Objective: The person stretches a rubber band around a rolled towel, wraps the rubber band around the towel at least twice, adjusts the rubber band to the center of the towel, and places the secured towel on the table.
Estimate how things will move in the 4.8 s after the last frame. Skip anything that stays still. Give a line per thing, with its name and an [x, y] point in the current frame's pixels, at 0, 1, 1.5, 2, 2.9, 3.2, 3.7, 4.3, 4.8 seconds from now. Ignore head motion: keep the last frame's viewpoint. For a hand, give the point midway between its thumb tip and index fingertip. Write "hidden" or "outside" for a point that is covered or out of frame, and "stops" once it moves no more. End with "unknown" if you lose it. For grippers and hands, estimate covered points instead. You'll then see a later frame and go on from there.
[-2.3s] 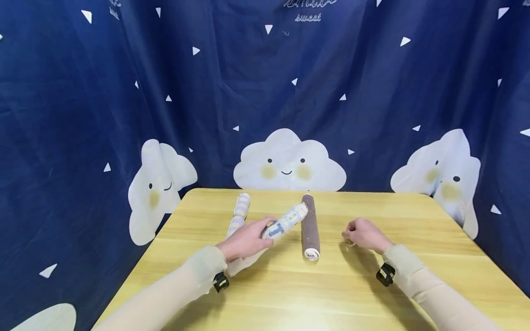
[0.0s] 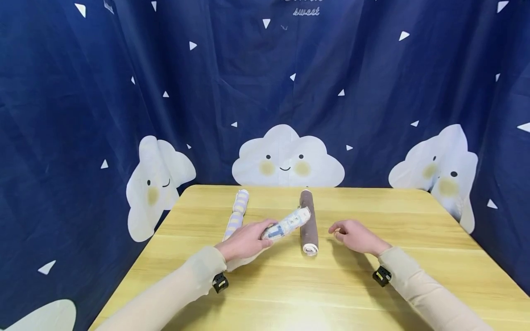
thin tan rubber band: [333, 238] [334, 239] [331, 241] [326, 229] [321, 225] [314, 224] [307, 228] [302, 226] [296, 228]
right hand: [333, 234] [336, 236] [330, 239] [321, 226] [315, 227] [307, 226] [299, 230] [295, 228] [292, 234]

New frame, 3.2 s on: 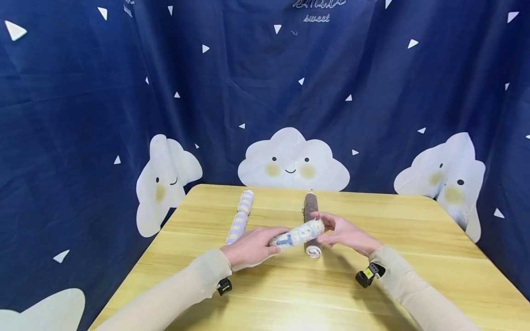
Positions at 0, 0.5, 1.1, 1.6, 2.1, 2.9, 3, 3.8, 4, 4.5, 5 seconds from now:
white patterned rolled towel: [278, 243] [279, 242] [278, 234] [280, 241] [284, 241] [289, 237] [291, 238] [285, 242] [283, 238] [281, 239] [281, 244]
thin tan rubber band: [319, 226] [311, 229] [307, 228] [301, 229] [300, 228] [306, 227] [308, 228] [304, 215] [301, 214] [296, 221] [289, 207]
left hand: [286, 240] [283, 240] [279, 232] [282, 240] [296, 235] [309, 229] [312, 230] [301, 210] [295, 204] [288, 203] [278, 205]
right hand: [312, 227] [304, 231] [300, 229] [297, 234] [297, 229] [301, 230] [304, 230] [307, 223] [303, 229] [297, 236] [306, 189]

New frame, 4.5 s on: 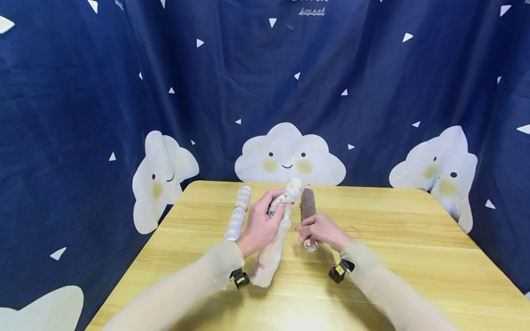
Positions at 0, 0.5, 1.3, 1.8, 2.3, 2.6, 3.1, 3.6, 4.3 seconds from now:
white patterned rolled towel: [278, 234] [278, 239] [280, 221] [285, 221] [285, 225] [286, 227] [285, 229] [286, 229] [285, 235]
thin tan rubber band: [293, 216] [286, 202] [295, 209] [299, 215] [299, 216] [302, 217] [304, 218] [303, 220] [301, 223]
left hand: [285, 198] [275, 201] [294, 216] [294, 219] [296, 220] [300, 219] [300, 222] [300, 227] [295, 230]
right hand: [294, 230] [303, 184] [289, 204] [295, 217] [298, 215] [299, 214] [302, 213] stops

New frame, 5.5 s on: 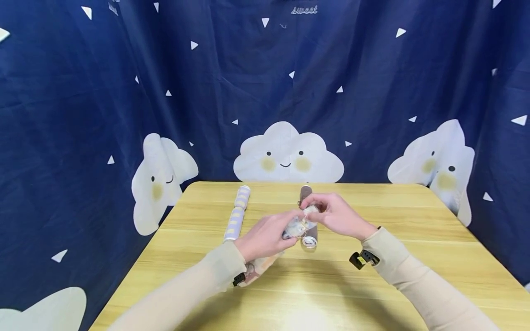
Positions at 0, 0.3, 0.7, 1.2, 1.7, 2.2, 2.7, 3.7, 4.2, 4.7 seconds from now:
white patterned rolled towel: [286, 236] [286, 235] [286, 241] [285, 237] [285, 236] [285, 244] [280, 249] [283, 240] [283, 247] [284, 239]
left hand: [302, 228] [303, 228] [299, 235] [299, 228] [298, 231] [297, 239] [294, 235] [303, 227] [299, 238] [299, 233]

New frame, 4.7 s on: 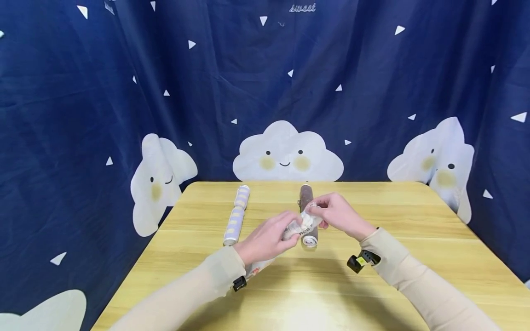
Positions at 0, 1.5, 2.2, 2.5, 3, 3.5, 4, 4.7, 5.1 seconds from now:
white patterned rolled towel: [284, 239] [284, 233] [284, 237] [283, 240] [281, 243] [282, 245] [284, 240] [285, 246] [289, 253]
thin tan rubber band: [301, 223] [304, 218] [299, 224] [298, 224] [296, 223] [298, 224] [301, 226] [301, 231] [301, 240]
left hand: [299, 233] [302, 223] [295, 233] [291, 238] [293, 226] [297, 223] [300, 230] [301, 234] [295, 247]

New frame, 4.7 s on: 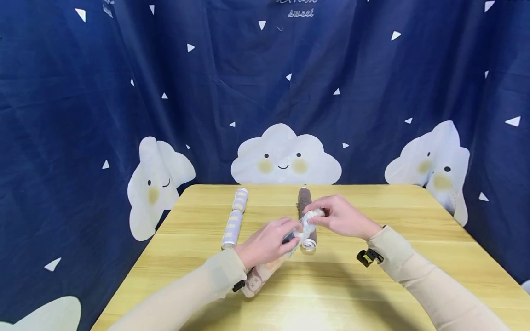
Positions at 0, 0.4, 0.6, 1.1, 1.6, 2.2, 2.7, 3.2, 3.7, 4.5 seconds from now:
white patterned rolled towel: [284, 249] [289, 256] [288, 251] [289, 242] [287, 247] [288, 239] [289, 244] [287, 245] [290, 237] [291, 234]
left hand: [300, 237] [294, 250] [292, 248] [299, 238] [293, 233] [303, 232] [299, 242] [295, 244] [303, 234] [299, 236]
right hand: [304, 219] [309, 218] [312, 217] [311, 215] [305, 218] [306, 214] [305, 217] [308, 215] [309, 211] [310, 210]

